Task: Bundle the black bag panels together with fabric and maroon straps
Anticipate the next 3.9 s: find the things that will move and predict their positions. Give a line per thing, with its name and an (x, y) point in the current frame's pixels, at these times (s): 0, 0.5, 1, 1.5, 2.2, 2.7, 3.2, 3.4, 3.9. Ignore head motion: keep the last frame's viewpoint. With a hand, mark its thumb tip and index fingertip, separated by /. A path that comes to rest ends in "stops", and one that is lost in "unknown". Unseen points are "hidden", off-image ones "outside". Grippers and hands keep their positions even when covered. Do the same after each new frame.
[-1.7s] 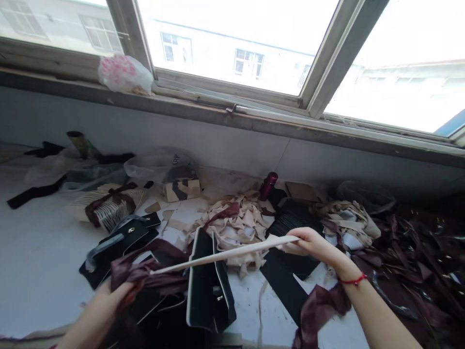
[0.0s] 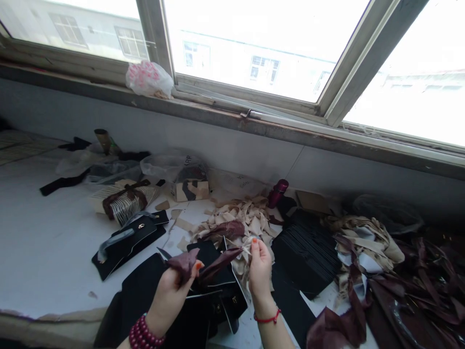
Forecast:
maroon fabric strap: (190, 264) (196, 263) (195, 268) (201, 265) (198, 264) (202, 261) (203, 261) (201, 260) (200, 263)
beige fabric strip: (247, 249) (223, 265) (224, 268) (220, 262) (216, 260) (219, 263) (216, 262) (221, 258) (224, 256)
left hand: (198, 270)/(201, 266) (213, 272)/(214, 263) (208, 273)/(210, 269) (217, 274)/(219, 273) (213, 270)/(213, 271) (217, 266)/(212, 280) (217, 265)/(218, 267) (216, 264)/(218, 265) (212, 266)/(215, 269)
right hand: (252, 241)/(245, 251) (229, 261)/(228, 250) (233, 265)/(237, 269) (232, 271)/(233, 271) (223, 274)/(216, 271) (223, 259)/(221, 265) (224, 266)/(220, 265) (227, 255)/(224, 258) (236, 245)/(230, 250)

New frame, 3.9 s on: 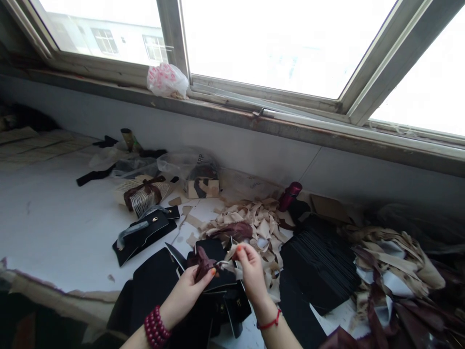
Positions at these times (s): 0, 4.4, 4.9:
black bag panel with plastic-wrapped handle: (145, 234) (127, 258) (165, 298)
right hand: (242, 248)/(236, 253) (148, 255)/(153, 251) (173, 284)/(189, 277)

